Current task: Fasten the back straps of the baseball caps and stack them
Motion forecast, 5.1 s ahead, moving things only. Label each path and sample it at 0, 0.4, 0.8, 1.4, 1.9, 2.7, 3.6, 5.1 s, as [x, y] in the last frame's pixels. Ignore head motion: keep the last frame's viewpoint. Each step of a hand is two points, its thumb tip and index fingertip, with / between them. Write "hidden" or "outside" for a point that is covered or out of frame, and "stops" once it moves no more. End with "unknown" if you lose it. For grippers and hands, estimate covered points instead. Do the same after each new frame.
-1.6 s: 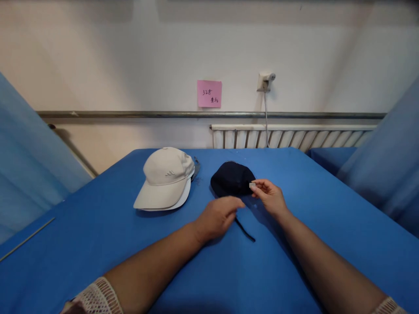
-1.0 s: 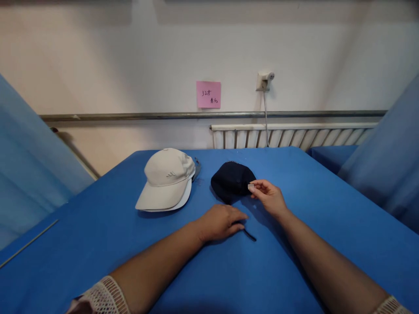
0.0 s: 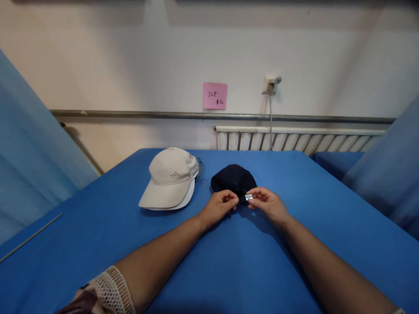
left hand: [241, 200]/[237, 203] [241, 202]/[238, 205] [244, 209]/[243, 198] [240, 210]/[240, 206] [238, 204]/[237, 201] [239, 204]/[237, 202] [240, 199]/[238, 191] [242, 199]/[237, 194]
right hand: [249, 201]/[248, 195] [247, 205]/[246, 198] [243, 209]/[243, 201] [245, 201]/[249, 203] [250, 190]/[252, 200] [241, 199]/[243, 198] [246, 195]/[246, 197] [243, 198]/[250, 195]

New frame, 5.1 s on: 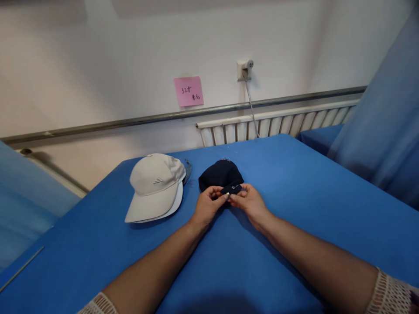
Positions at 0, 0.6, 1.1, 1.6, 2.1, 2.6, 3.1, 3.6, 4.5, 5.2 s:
left hand: [230, 195]/[225, 191] [231, 198]/[225, 193] [230, 200]/[228, 188] [221, 191]/[223, 187] [221, 190]/[223, 189] [219, 189]/[222, 190] [223, 192]/[225, 193] [231, 202]/[231, 195] [226, 202]/[230, 191] [229, 203]/[233, 193]
right hand: [230, 194]/[238, 189] [228, 198]/[237, 188] [230, 194]/[238, 188] [235, 191]/[237, 188] [234, 194]/[232, 194] [231, 203]/[230, 191] [232, 196]/[233, 197] [231, 195]/[234, 201] [229, 193]/[232, 201] [239, 186]/[238, 190]

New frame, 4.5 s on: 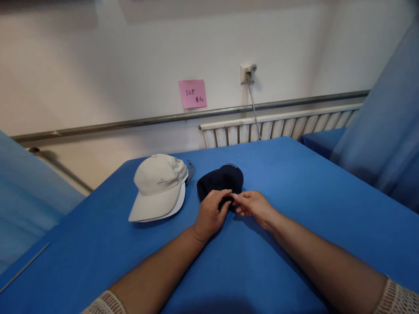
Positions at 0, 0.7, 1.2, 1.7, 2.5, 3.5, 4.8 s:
left hand: [229, 202]/[233, 193] [231, 204]/[236, 194] [233, 205]/[235, 197] [233, 205]/[231, 192] [233, 201]/[231, 191] [233, 199]/[228, 199] [232, 198]/[231, 202]
right hand: [232, 195]/[235, 202] [242, 187]/[241, 191] [238, 192]/[242, 194] [235, 194]/[242, 193] [235, 193]/[243, 194] [235, 191]/[243, 191] [236, 197]/[240, 196]

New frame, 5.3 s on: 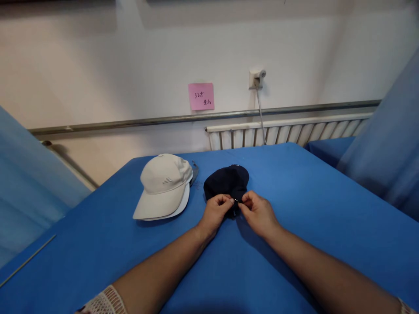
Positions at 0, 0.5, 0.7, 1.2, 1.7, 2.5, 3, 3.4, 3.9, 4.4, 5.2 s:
left hand: [236, 200]/[231, 206] [236, 200]/[233, 204] [236, 200]/[233, 204] [236, 200]/[235, 204] [236, 202]/[235, 205] [234, 199]/[233, 205] [235, 200]/[232, 205] [233, 197]/[232, 203] [235, 205]/[234, 196] stops
right hand: [242, 204]/[242, 204] [242, 199]/[244, 200] [241, 200]/[244, 204] [243, 201]/[244, 203] [242, 203]/[243, 204] [241, 199]/[244, 201] [242, 198]/[244, 201] [240, 199]/[243, 202] [243, 195]/[247, 197] [240, 198]/[243, 200] [247, 197]/[244, 199]

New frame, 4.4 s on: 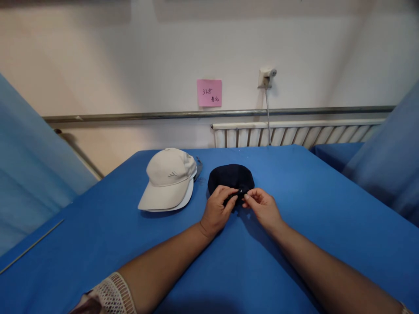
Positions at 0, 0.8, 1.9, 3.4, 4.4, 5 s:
dark navy baseball cap: [231, 181] [235, 184] [236, 184] [236, 184] [239, 193] [239, 205]
left hand: [235, 197]/[240, 191] [233, 195]/[239, 191] [234, 201]/[241, 198] [231, 205]/[236, 201] [234, 200]/[236, 194] [235, 190]/[235, 187]
right hand: [244, 195]/[246, 198] [250, 195]/[247, 196] [250, 199]/[251, 199] [248, 204]/[244, 198] [247, 215]/[253, 217] [247, 201]/[250, 199]

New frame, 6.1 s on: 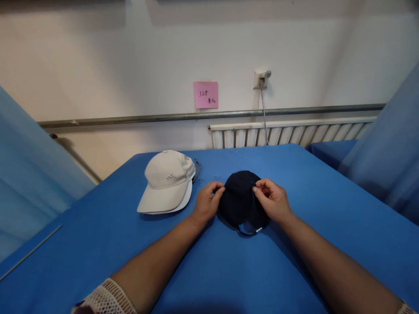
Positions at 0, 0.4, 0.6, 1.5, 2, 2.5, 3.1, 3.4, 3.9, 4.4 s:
dark navy baseball cap: [242, 201] [239, 202] [241, 204] [236, 202] [235, 201] [226, 200] [222, 208] [221, 210] [221, 209] [221, 206]
left hand: [223, 188]/[224, 190] [225, 190]/[226, 185] [238, 200]/[239, 190] [226, 187]/[230, 184] [221, 196]/[216, 198] [206, 182]/[207, 187] [214, 189]/[214, 185] [214, 189]/[213, 184] [209, 185]/[209, 182] [205, 184]/[206, 179]
right hand: [254, 190]/[255, 191] [248, 195]/[251, 199] [247, 197]/[249, 202] [248, 199]/[251, 202] [251, 196]/[254, 201] [246, 200]/[251, 205] [246, 196]/[247, 202] [242, 207]/[235, 195] [250, 199]/[244, 197] [254, 187]/[256, 185]

